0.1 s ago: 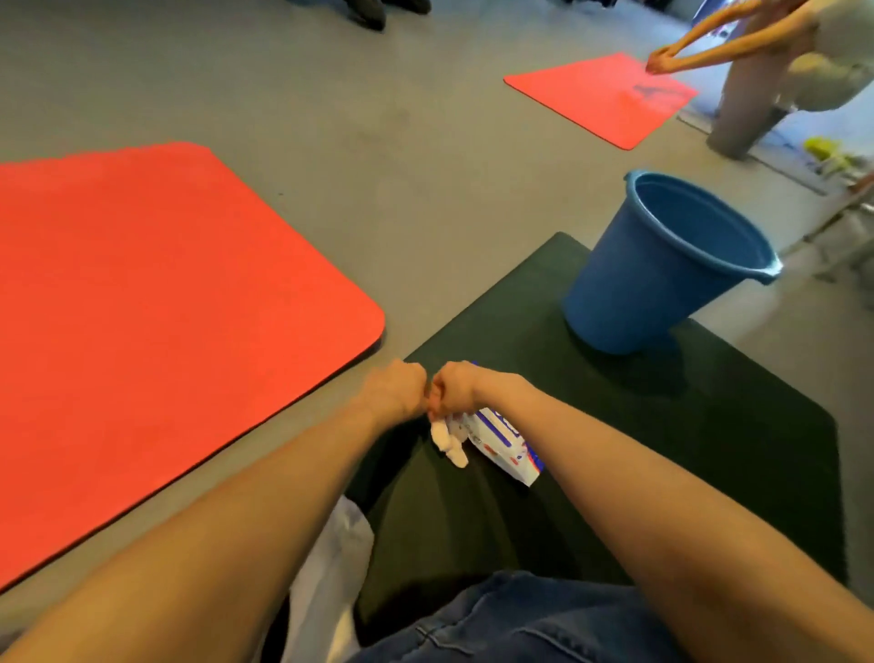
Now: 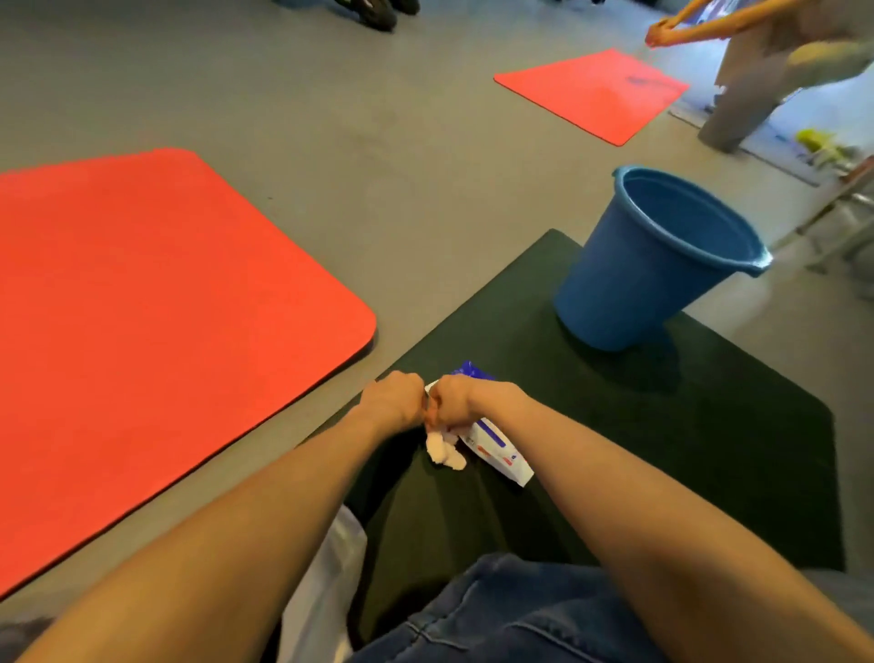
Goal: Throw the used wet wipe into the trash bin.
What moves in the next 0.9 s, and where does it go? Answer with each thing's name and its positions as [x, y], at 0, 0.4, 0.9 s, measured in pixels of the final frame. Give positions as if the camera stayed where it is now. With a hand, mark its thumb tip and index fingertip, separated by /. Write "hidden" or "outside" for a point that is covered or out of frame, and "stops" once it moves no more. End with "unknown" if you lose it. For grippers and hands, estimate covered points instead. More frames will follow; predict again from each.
crumpled white wet wipe: [441, 447] [448, 438] [578, 317]
left hand: [425, 412]/[410, 411] [422, 411]/[411, 406] [559, 277]/[535, 277]
right hand: [434, 422]/[439, 425] [439, 416]/[447, 421] [568, 288]/[576, 295]

